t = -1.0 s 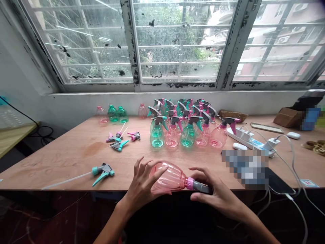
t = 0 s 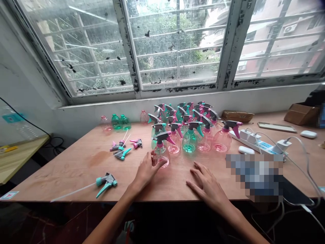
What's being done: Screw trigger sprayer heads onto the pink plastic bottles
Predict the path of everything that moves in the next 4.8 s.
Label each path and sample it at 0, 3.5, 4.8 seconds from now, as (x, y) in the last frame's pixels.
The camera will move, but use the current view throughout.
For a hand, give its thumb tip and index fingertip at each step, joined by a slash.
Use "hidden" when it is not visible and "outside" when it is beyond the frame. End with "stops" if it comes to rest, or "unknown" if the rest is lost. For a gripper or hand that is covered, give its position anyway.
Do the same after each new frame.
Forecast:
pink plastic bottle: (144, 118) hidden (147, 169)
pink and grey trigger sprayer head: (137, 144) (191, 211) (220, 198)
right hand: (189, 181)/(189, 172) (191, 212)/(184, 203) (210, 193)/(209, 182)

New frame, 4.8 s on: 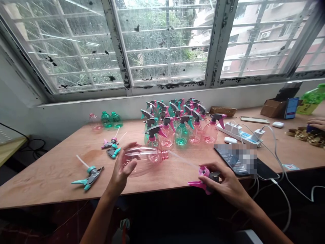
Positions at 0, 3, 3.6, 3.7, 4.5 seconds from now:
pink plastic bottle: (142, 160) (171, 166) (175, 163) stops
pink and grey trigger sprayer head: (208, 178) (197, 168) stops
left hand: (137, 158)/(137, 145) (118, 176)/(133, 168) (174, 167)/(163, 150) (174, 169)/(160, 149) (173, 168)/(163, 151)
right hand: (200, 177)/(199, 168) (190, 164)/(189, 163) (194, 159)/(192, 160) (194, 160)/(191, 160) (191, 164)/(190, 164)

